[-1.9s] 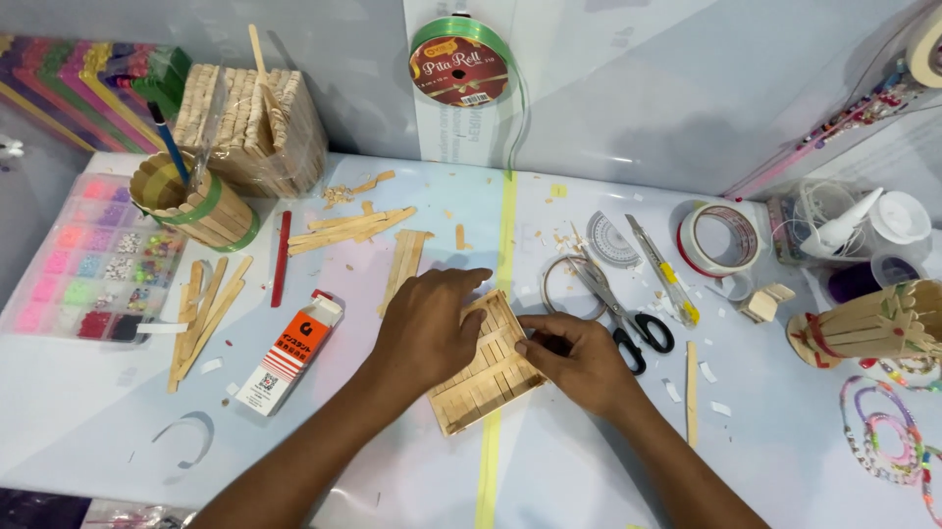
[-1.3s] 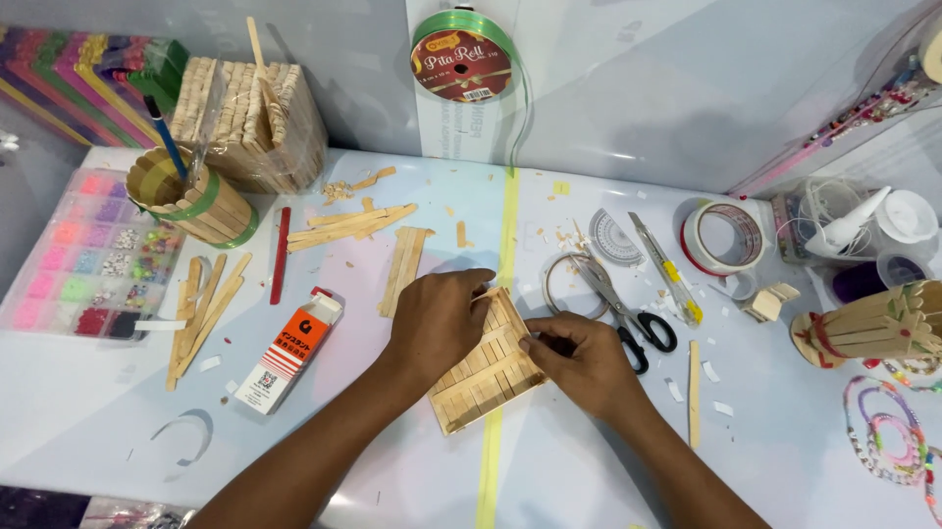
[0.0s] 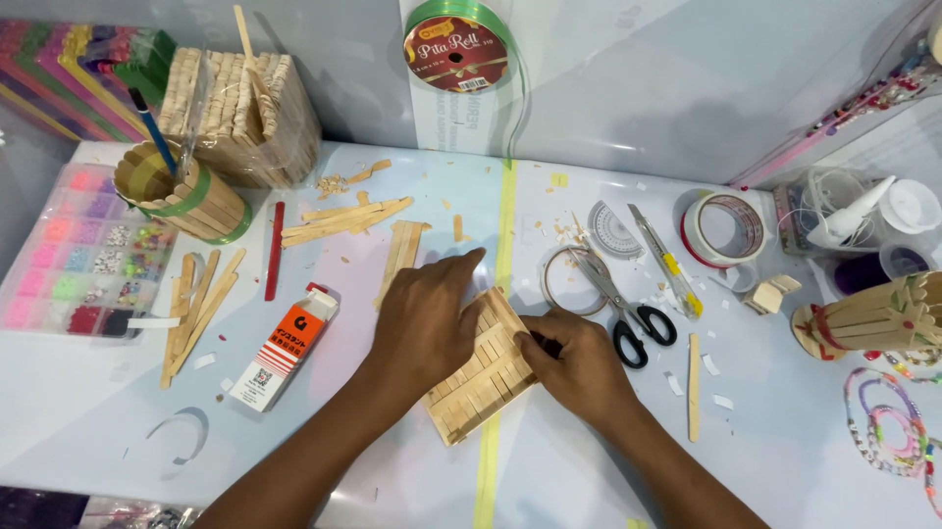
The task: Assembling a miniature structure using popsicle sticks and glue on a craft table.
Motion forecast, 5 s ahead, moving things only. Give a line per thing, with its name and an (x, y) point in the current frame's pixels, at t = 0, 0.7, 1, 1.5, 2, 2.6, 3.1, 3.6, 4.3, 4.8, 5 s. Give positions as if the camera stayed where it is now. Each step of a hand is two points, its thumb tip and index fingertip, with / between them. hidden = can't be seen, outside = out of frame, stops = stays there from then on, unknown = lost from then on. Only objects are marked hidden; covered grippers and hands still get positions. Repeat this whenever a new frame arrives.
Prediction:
popsicle stick tray with low walls: (473, 367) (473, 343) (472, 342) (469, 343) (461, 331) stops
left hand: (469, 307)/(477, 254) (475, 297)/(492, 288) (478, 295)/(494, 285) (491, 299)/(507, 266) (492, 396)/(505, 384) (493, 389)/(494, 393) (494, 391)/(493, 393) (493, 391)/(491, 395) (496, 390)/(500, 386) stops
right hand: (524, 337)/(515, 320) (519, 331)/(517, 313) (512, 337)/(515, 312) (509, 340)/(515, 316) (505, 337)/(503, 317) (507, 334)/(521, 343) (519, 325)/(538, 348) (512, 324)/(532, 348) (497, 328)/(518, 345) stops

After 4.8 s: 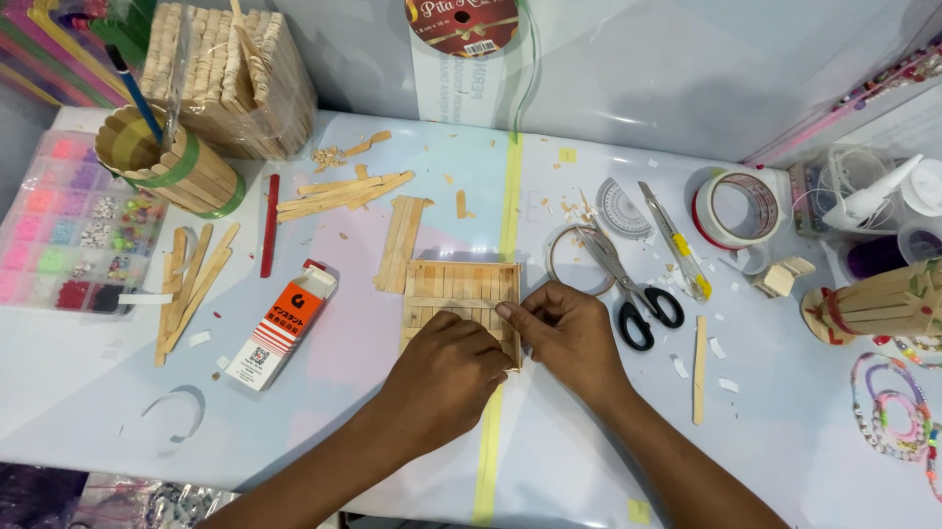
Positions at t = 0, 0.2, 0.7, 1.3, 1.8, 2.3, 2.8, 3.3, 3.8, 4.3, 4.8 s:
left hand: (497, 369)/(505, 371) (499, 372)/(507, 368) (502, 374)/(508, 368) (521, 389)/(501, 374) (526, 376)/(504, 369) (517, 375)/(498, 373) (516, 370)/(499, 379) (516, 370)/(501, 379) (519, 380)/(505, 367) stops

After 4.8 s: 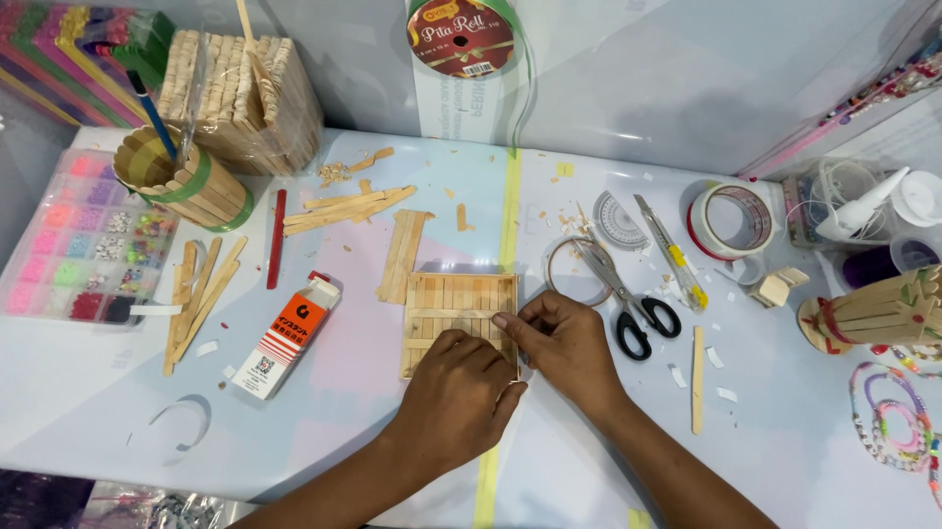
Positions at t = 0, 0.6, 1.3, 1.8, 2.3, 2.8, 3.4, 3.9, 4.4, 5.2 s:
narrow popsicle stick side panel: (517, 328) (520, 327) (551, 315) (529, 299) (509, 279) (497, 286) (498, 302) (480, 346) (475, 363) (478, 359)
left hand: (520, 384)/(503, 381) (519, 386)/(499, 385) (555, 343)/(525, 376) (535, 331)/(516, 351) (510, 313)/(504, 332) (525, 313)/(518, 325) (534, 328)/(534, 334) (527, 346)/(536, 333) (529, 352)/(534, 349) (527, 349)/(532, 353)
right hand: (497, 318)/(520, 336) (516, 309)/(536, 336) (553, 308)/(566, 329) (573, 310)/(567, 325) (557, 331)/(542, 336) (551, 336)/(541, 340) (542, 349)/(547, 354) (556, 354)/(565, 339) (560, 359)/(569, 352) (553, 357)/(571, 346)

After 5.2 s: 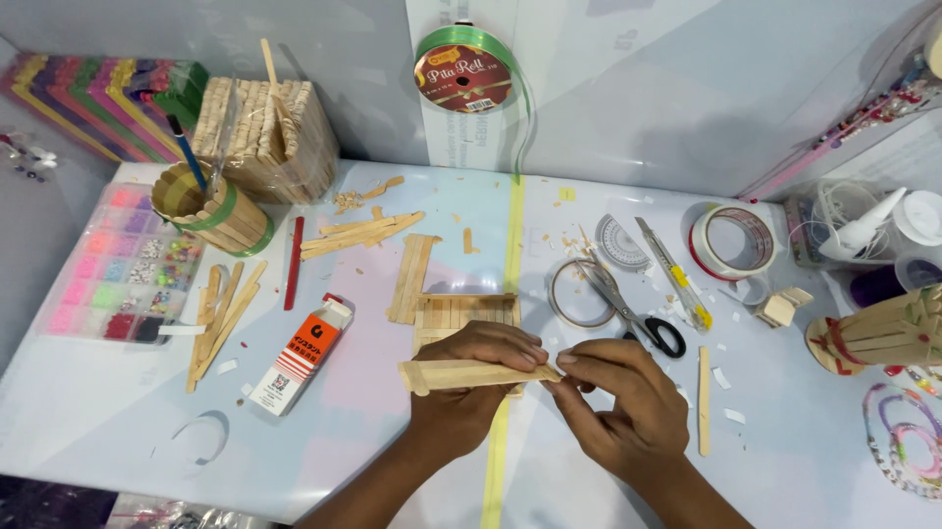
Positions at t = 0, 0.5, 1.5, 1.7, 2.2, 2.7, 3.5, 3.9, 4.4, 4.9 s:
narrow popsicle stick side panel: (478, 375) (483, 364) (510, 312) (506, 294) (487, 288) (482, 309) (484, 305) (481, 305) (480, 306) (524, 339)
left hand: (525, 365)/(529, 369) (520, 370)/(538, 362) (539, 358)/(535, 366) (530, 349)/(524, 357) (511, 334)/(517, 338) (519, 347)/(511, 360) (522, 342)/(509, 362) (522, 347)/(511, 364) (524, 344)/(517, 352) (542, 375)/(540, 382)
right hand: (552, 373)/(567, 363) (551, 376)/(552, 365) (551, 361)/(556, 371) (540, 355)/(543, 357) (537, 350)/(533, 342) (544, 347)/(541, 349) (547, 347)/(543, 345) (545, 346)/(544, 351) (539, 348)/(542, 347) (545, 353)/(546, 342)

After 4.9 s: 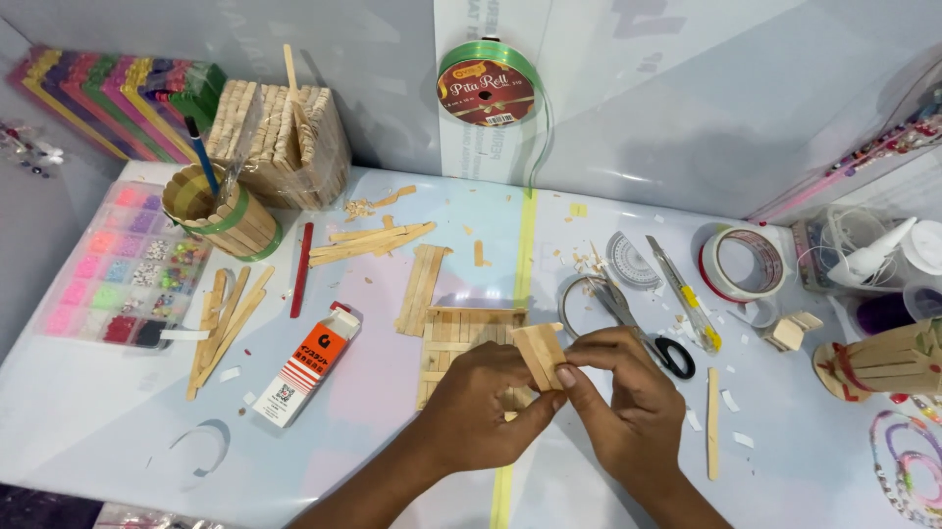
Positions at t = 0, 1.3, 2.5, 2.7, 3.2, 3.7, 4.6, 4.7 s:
narrow popsicle stick side panel: (542, 357) (563, 379) (548, 377) (551, 373) (553, 380) (563, 392) (559, 393) (564, 384)
left hand: (560, 395)/(557, 402) (534, 355)/(539, 350) (527, 352)/(537, 353) (531, 355)/(537, 352) (532, 355)/(537, 352) (536, 356)/(536, 358) (543, 357)/(541, 356) (531, 349)/(534, 336)
right hand: (563, 372)/(565, 361) (556, 372)/(565, 371) (552, 385)/(559, 390) (555, 378)/(563, 383) (556, 375)/(564, 374) (559, 374)/(561, 374) (557, 371)/(555, 373) (564, 364)/(564, 359)

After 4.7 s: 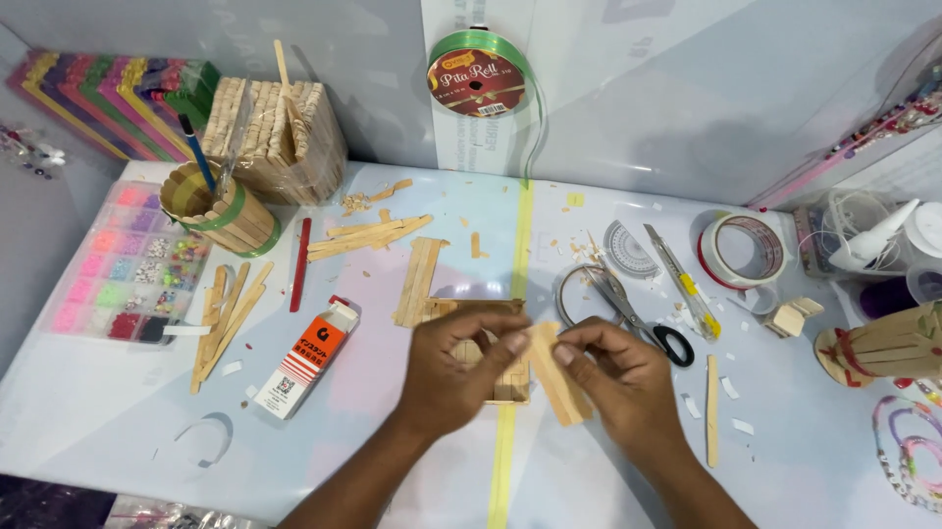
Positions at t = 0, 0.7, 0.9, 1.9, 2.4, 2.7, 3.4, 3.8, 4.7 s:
left hand: (525, 338)/(528, 326) (482, 318)/(492, 301) (484, 313)/(496, 302) (507, 306)/(514, 301) (507, 304)/(510, 307) (474, 313)/(497, 276) (417, 310)/(437, 275) (423, 307)/(445, 270) (421, 308)/(445, 270)
right hand: (560, 354)/(560, 349) (567, 351)/(566, 342) (565, 350)/(565, 342) (561, 350)/(562, 343) (560, 349)/(574, 342) (564, 350)/(576, 339) (534, 316)/(528, 297) (525, 310)/(519, 299) (524, 306)/(518, 302)

